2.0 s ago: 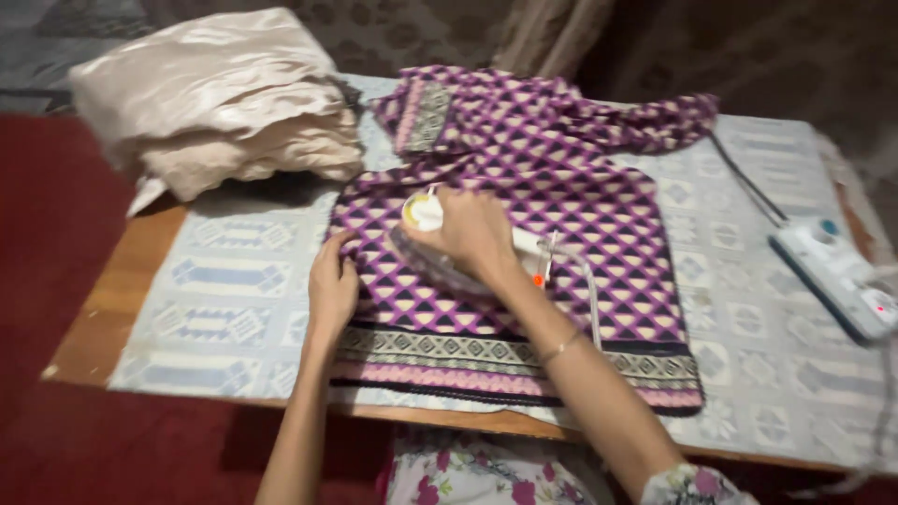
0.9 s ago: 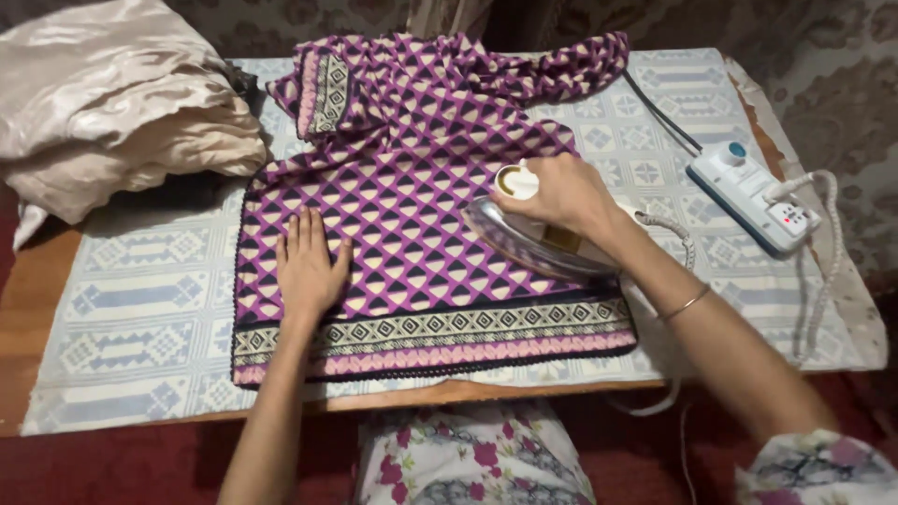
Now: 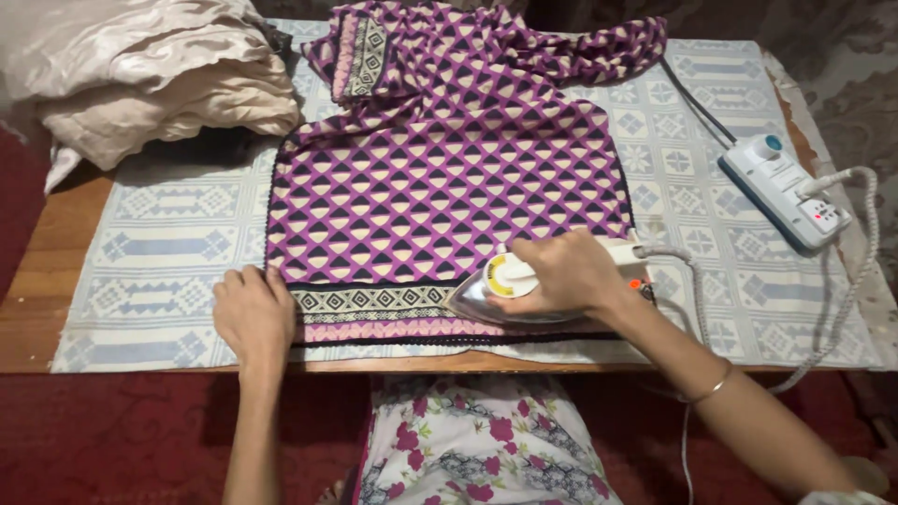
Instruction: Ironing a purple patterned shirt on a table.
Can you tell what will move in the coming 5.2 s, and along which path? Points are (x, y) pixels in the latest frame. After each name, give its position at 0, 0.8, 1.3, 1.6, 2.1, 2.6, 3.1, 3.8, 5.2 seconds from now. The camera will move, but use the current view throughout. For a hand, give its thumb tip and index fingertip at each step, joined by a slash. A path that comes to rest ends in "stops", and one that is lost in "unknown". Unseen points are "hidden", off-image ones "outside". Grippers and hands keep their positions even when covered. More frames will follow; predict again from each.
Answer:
white electric iron: (550, 285) (384, 290) (422, 286) (519, 280) (613, 277) (511, 281) (355, 273) (412, 185) (723, 187)
left hand: (272, 269)/(255, 280) (237, 259)/(235, 277) (256, 244)/(269, 251) (342, 237)/(334, 217) (378, 254)/(352, 221) (295, 250)/(292, 223) (213, 262)/(210, 240) (242, 247)/(238, 227) (344, 202)/(337, 191)
right hand: (492, 305)/(531, 267) (300, 325)/(347, 269) (335, 314)/(378, 259) (445, 292)/(477, 246) (561, 301)/(603, 264) (441, 317)/(467, 250) (281, 312)/(320, 251) (335, 156)/(390, 149) (671, 131)/(687, 120)

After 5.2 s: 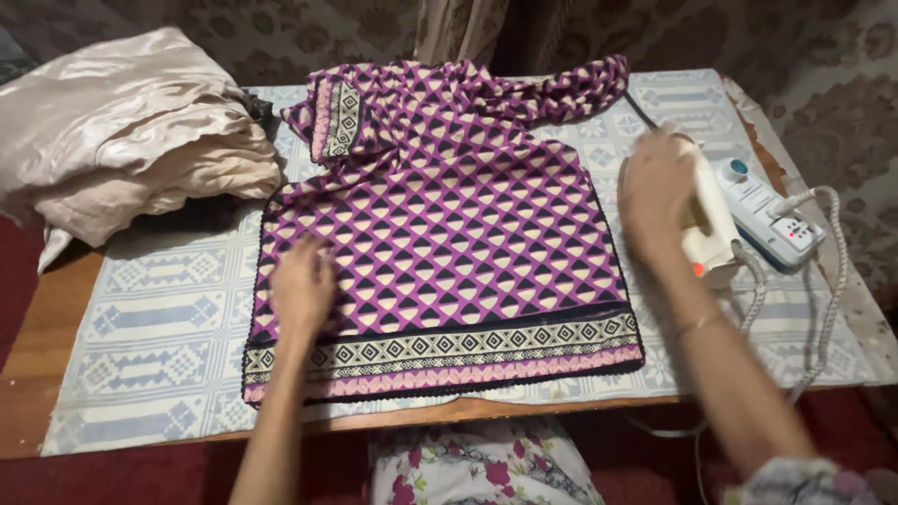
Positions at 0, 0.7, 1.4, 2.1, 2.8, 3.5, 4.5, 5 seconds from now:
purple patterned shirt: (442, 231) (429, 244) (445, 258) (447, 268) stops
left hand: (328, 254)/(322, 244) (242, 289)/(221, 283) (304, 351)/(286, 342) (284, 319)/(270, 323) (287, 292)/(282, 287) (324, 276)/(302, 232) (321, 217)/(307, 210) (291, 209)/(270, 199)
right hand: (636, 161)/(650, 150) (619, 257)/(636, 247) (590, 306)/(618, 303) (604, 294)/(613, 293) (580, 261)/(588, 245) (567, 228)/(580, 200) (544, 176)/(532, 175) (578, 171)/(566, 160)

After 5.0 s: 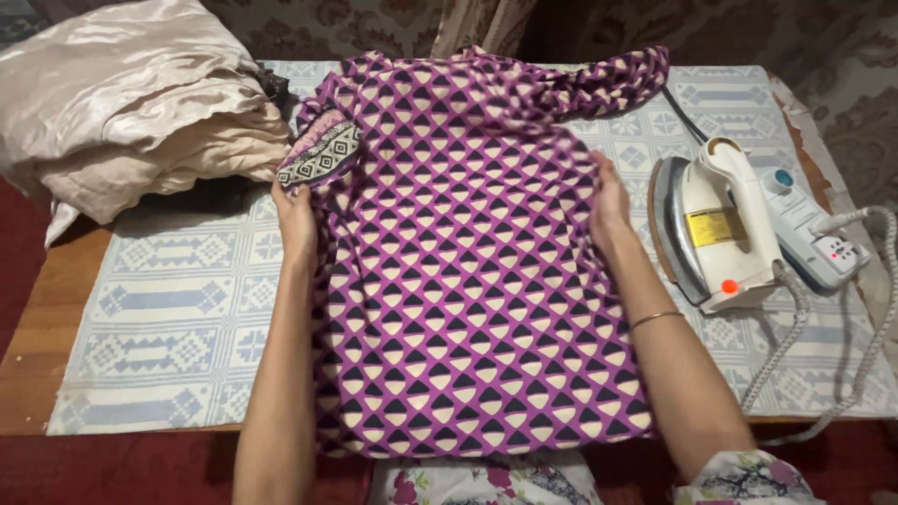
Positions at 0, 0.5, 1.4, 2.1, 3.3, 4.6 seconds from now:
purple patterned shirt: (463, 255) (455, 257) (465, 256) (462, 252) (446, 256) (447, 269)
left hand: (300, 185)/(279, 173) (267, 193)/(244, 184) (320, 198)/(306, 205) (314, 187)/(300, 185) (253, 181)/(246, 170) (244, 319)/(233, 334)
right hand: (605, 164)/(593, 152) (590, 172)/(607, 139) (593, 171)/(595, 153) (582, 169)/(605, 154) (587, 146)/(609, 156) (636, 287)/(647, 297)

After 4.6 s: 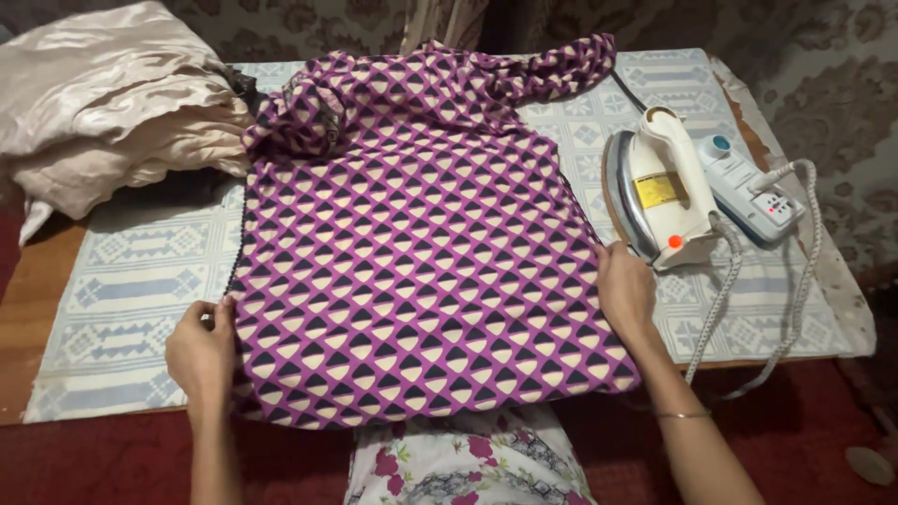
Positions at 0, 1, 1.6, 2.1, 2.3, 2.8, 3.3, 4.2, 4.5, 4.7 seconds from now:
white electric iron: (661, 189) (666, 196) (596, 273) (545, 213) (548, 181) (528, 192) (464, 194) (361, 220) (317, 175) (305, 173)
purple patterned shirt: (418, 238) (419, 238) (400, 224) (384, 218) (435, 222) (416, 240) (413, 244) (408, 262) (377, 250) (371, 248)
left hand: (227, 298)/(217, 315) (540, 159)/(556, 155) (528, 147)/(529, 141) (552, 133)/(543, 127) (528, 77)/(530, 78) (277, 206)/(261, 179) (271, 188)/(255, 189) (243, 187)/(229, 195) (243, 240)/(238, 255) (239, 250)/(239, 264)
right hand: (596, 248)/(608, 257) (636, 145)/(662, 134) (549, 262)/(552, 223) (506, 168)/(536, 150) (510, 134)/(542, 117) (484, 160)/(505, 137) (418, 202)/(418, 166) (291, 231)/(306, 194) (248, 175)/(262, 140) (234, 168)/(256, 134)

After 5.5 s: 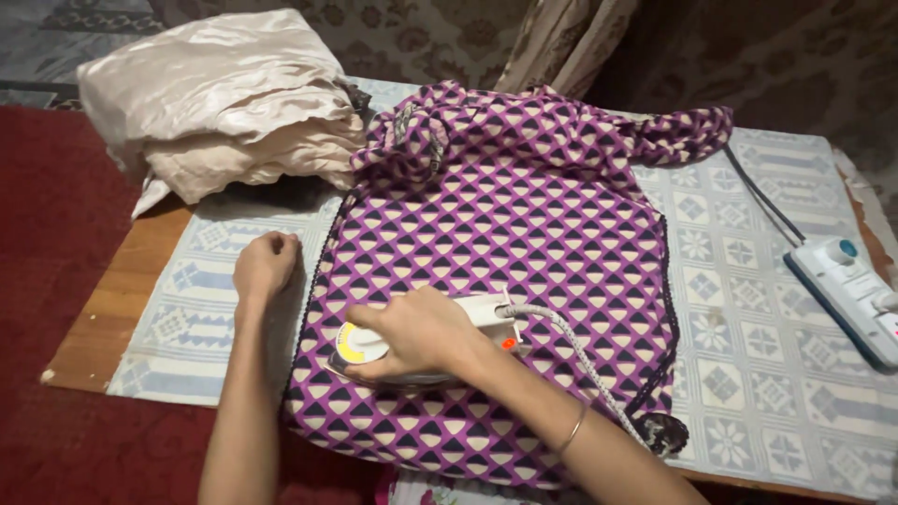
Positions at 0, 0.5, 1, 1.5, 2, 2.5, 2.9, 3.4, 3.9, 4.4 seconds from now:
white electric iron: (425, 341) (455, 234) (588, 358) (637, 262) (594, 264) (453, 227) (424, 207) (565, 348) (666, 260) (625, 251)
left hand: (294, 236)/(289, 245) (290, 238)/(295, 251) (447, 252)/(427, 222) (455, 256)/(429, 217) (356, 240)/(343, 222) (336, 245)/(322, 252) (305, 242)/(304, 241) (388, 251)/(380, 237) (423, 246)/(399, 213) (396, 244)/(389, 222)
right hand: (351, 375)/(356, 319) (388, 229)/(400, 190) (520, 320)/(547, 282) (613, 191)/(651, 195) (532, 233)/(550, 210) (387, 219)/(406, 187) (353, 189)/(377, 163) (478, 319)/(505, 285) (630, 193)/(673, 193) (570, 212)/(590, 194)

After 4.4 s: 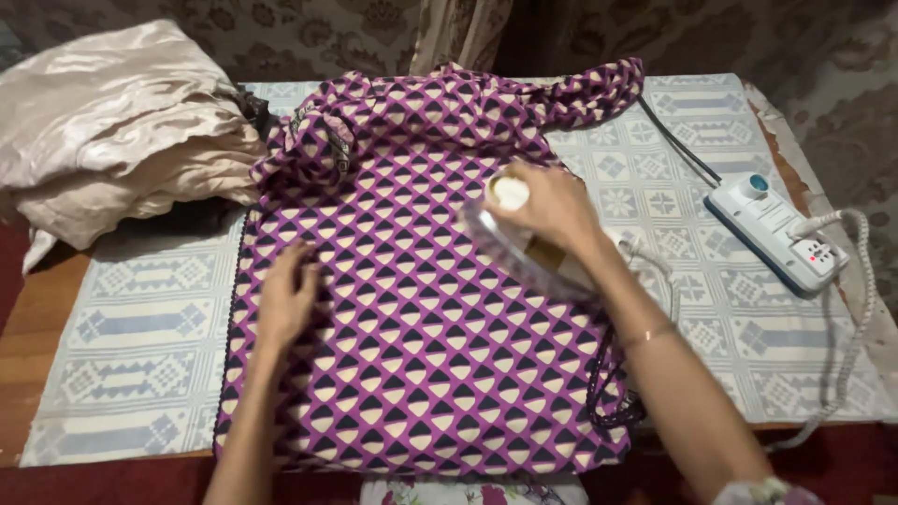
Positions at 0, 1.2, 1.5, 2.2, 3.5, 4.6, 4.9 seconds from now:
white electric iron: (544, 238) (602, 236) (681, 238) stops
purple patterned shirt: (421, 269) (421, 269) (421, 269) (447, 279) (453, 292) (446, 278) (447, 281)
left hand: (317, 268)/(309, 245) (265, 290)/(222, 276) (262, 271)/(235, 266) (258, 318)/(256, 295) (326, 263)/(306, 222) (298, 161)/(288, 156) (280, 163)/(276, 173)
right hand: (484, 207)/(505, 184) (563, 176)/(603, 165) (648, 176)/(692, 171) (641, 287)/(638, 265) (563, 246)/(587, 239) (570, 149)/(582, 147) (579, 150)/(594, 150)

